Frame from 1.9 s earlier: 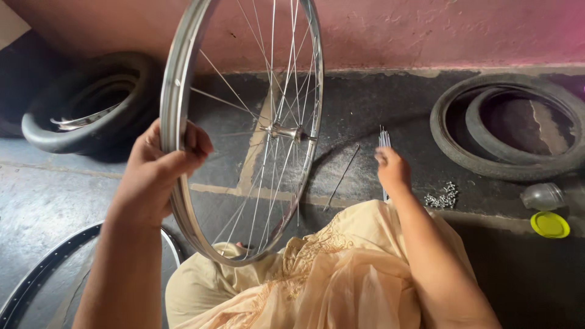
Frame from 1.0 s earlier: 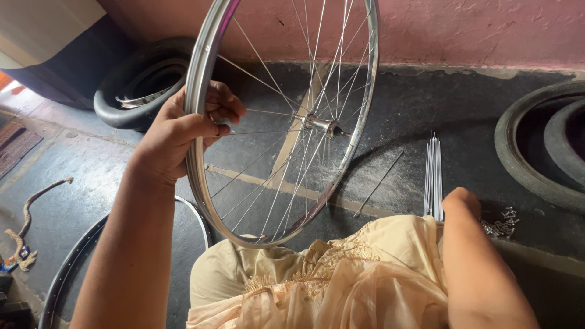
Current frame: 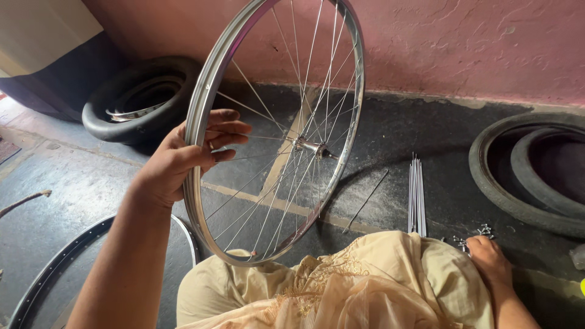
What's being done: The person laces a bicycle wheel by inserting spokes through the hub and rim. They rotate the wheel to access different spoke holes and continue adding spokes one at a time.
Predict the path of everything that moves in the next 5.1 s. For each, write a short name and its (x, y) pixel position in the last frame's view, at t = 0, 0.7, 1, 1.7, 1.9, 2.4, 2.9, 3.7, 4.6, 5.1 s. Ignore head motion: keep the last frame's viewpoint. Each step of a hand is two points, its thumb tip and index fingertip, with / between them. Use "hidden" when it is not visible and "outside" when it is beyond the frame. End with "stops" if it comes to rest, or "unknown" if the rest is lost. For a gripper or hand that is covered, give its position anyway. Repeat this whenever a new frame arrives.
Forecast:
silver spoked bicycle wheel: (291, 137) (283, 138) (287, 140) (291, 141) (293, 141) (287, 142) (282, 141) (311, 120) (336, 97) (337, 99)
silver spoke: hidden hidden hidden hidden hidden hidden hidden hidden (326, 184) (379, 146)
left hand: (207, 162)/(233, 113) (199, 169)/(225, 122) (200, 170)/(228, 126) (199, 180)/(229, 138) (199, 179)/(229, 139) (191, 175)/(220, 131) (189, 173)/(212, 125) (259, 78)/(267, 46) (280, 48)/(299, 28) (275, 57)/(299, 30)
right hand: (465, 243)/(462, 235) (465, 239)/(466, 236) (474, 238)/(480, 239) (491, 239)/(494, 240) (461, 233)/(460, 227) (424, 239)/(424, 235) (419, 241)/(420, 237) (427, 228)/(425, 224) (331, 181)/(324, 172) (367, 161)/(370, 140)

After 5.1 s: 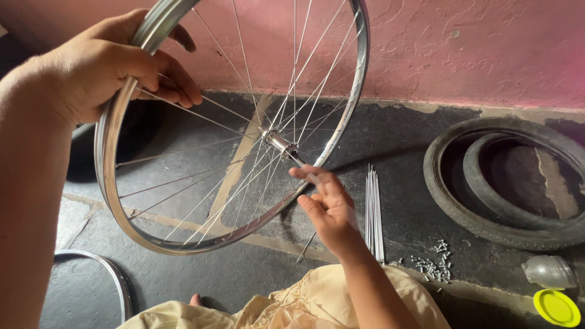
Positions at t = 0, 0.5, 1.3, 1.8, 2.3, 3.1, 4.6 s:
silver spoked bicycle wheel: (254, 130) (259, 131) (236, 155) (238, 153) (240, 150) (216, 155) (218, 208)
silver spoke: (315, 181) (345, 198) (351, 210) (358, 203) (236, 257) hidden hidden
left hand: (152, 82)/(190, 43) (158, 91)/(205, 53) (149, 50)/(150, 44) unknown
right hand: (303, 199)/(303, 175) (316, 179)/(318, 173) (315, 193)/(316, 188) (322, 188)/(323, 184) (251, 243)/(245, 241) (355, 181)/(353, 173) outside

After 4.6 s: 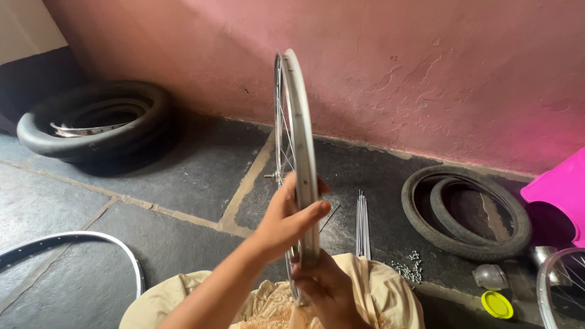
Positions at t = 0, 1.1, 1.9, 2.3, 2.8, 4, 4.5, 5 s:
left hand: (327, 207)/(323, 189) (323, 212)/(327, 213) (321, 217)/(327, 215) (323, 218)/(328, 217) (325, 215)/(331, 214) (329, 221)/(336, 213) (323, 221)/(334, 211) (323, 221)/(328, 215)
right hand: (298, 282)/(295, 275) (355, 291)/(355, 288) (331, 224)/(326, 210) (326, 222)/(329, 209) (330, 221)/(332, 212) (346, 238)/(335, 217) (345, 251)/(335, 223) (341, 254)/(334, 221)

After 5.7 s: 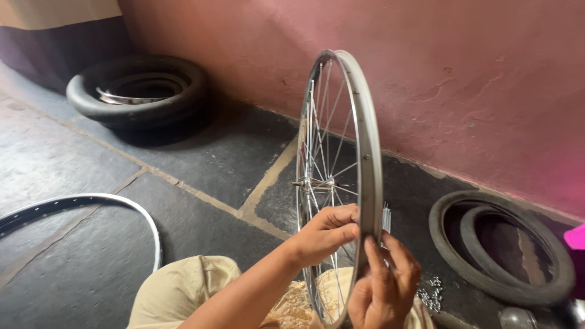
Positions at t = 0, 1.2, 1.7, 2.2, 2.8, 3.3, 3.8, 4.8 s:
silver spoked bicycle wheel: (334, 186) (328, 177) (295, 158) (290, 165) (291, 165) (289, 166) (289, 170) (294, 172)
left hand: (359, 231)/(370, 231) (338, 199)/(348, 192) (249, 192)/(259, 159) (221, 205)/(234, 178) (220, 205)/(230, 180) (218, 218)/(230, 193) (216, 236)/(232, 208) (241, 257)/(225, 209)
right hand: (373, 272)/(370, 238) (354, 249)/(376, 227) (295, 237)/(294, 221) (296, 231)/(293, 208) (298, 225)/(293, 208) (303, 165)/(299, 148) (306, 154)/(311, 163) (295, 162)/(294, 163)

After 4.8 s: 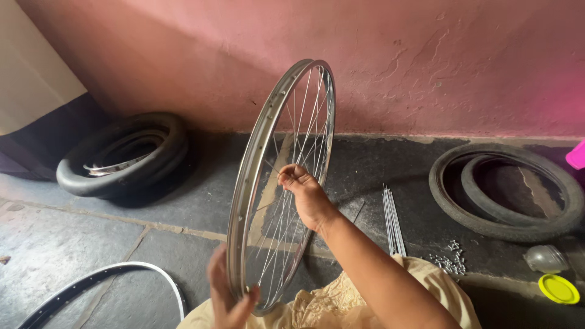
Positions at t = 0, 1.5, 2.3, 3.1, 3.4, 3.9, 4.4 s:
silver spoked bicycle wheel: (283, 186) (267, 181) (264, 181) (269, 183) stops
left hand: (258, 284)/(228, 242) (213, 269)/(219, 230) (199, 275)/(220, 246) (211, 283)/(227, 239) (219, 279)/(231, 237) (224, 276)/(235, 233) (228, 273)/(239, 230)
right hand: (282, 176)/(281, 177) (357, 237)/(343, 233) (360, 215)/(359, 214) (454, 240)/(461, 231) (471, 238)/(472, 243) (455, 247)/(464, 246) (463, 240)/(469, 239)

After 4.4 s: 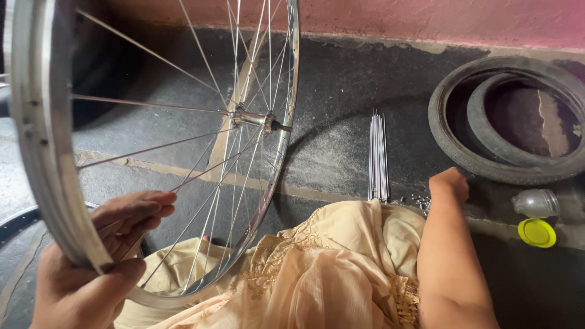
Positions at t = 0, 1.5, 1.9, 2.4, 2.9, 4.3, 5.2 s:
silver spoked bicycle wheel: (201, 124) (276, 144) (250, 145) (257, 149) (241, 161) (238, 160) (248, 149)
left hand: (136, 270)/(151, 205) (315, 244)/(322, 240) (298, 238)/(308, 236) (318, 226)/(327, 221) (310, 227)/(320, 223) (310, 238)/(330, 233) (309, 244)/(330, 237)
right hand: (442, 175)/(448, 174) (315, 328)/(311, 328) (339, 322)/(331, 315) (344, 277)/(354, 276) (315, 261)/(322, 265) (335, 280)/(317, 268) (308, 283)/(352, 243)

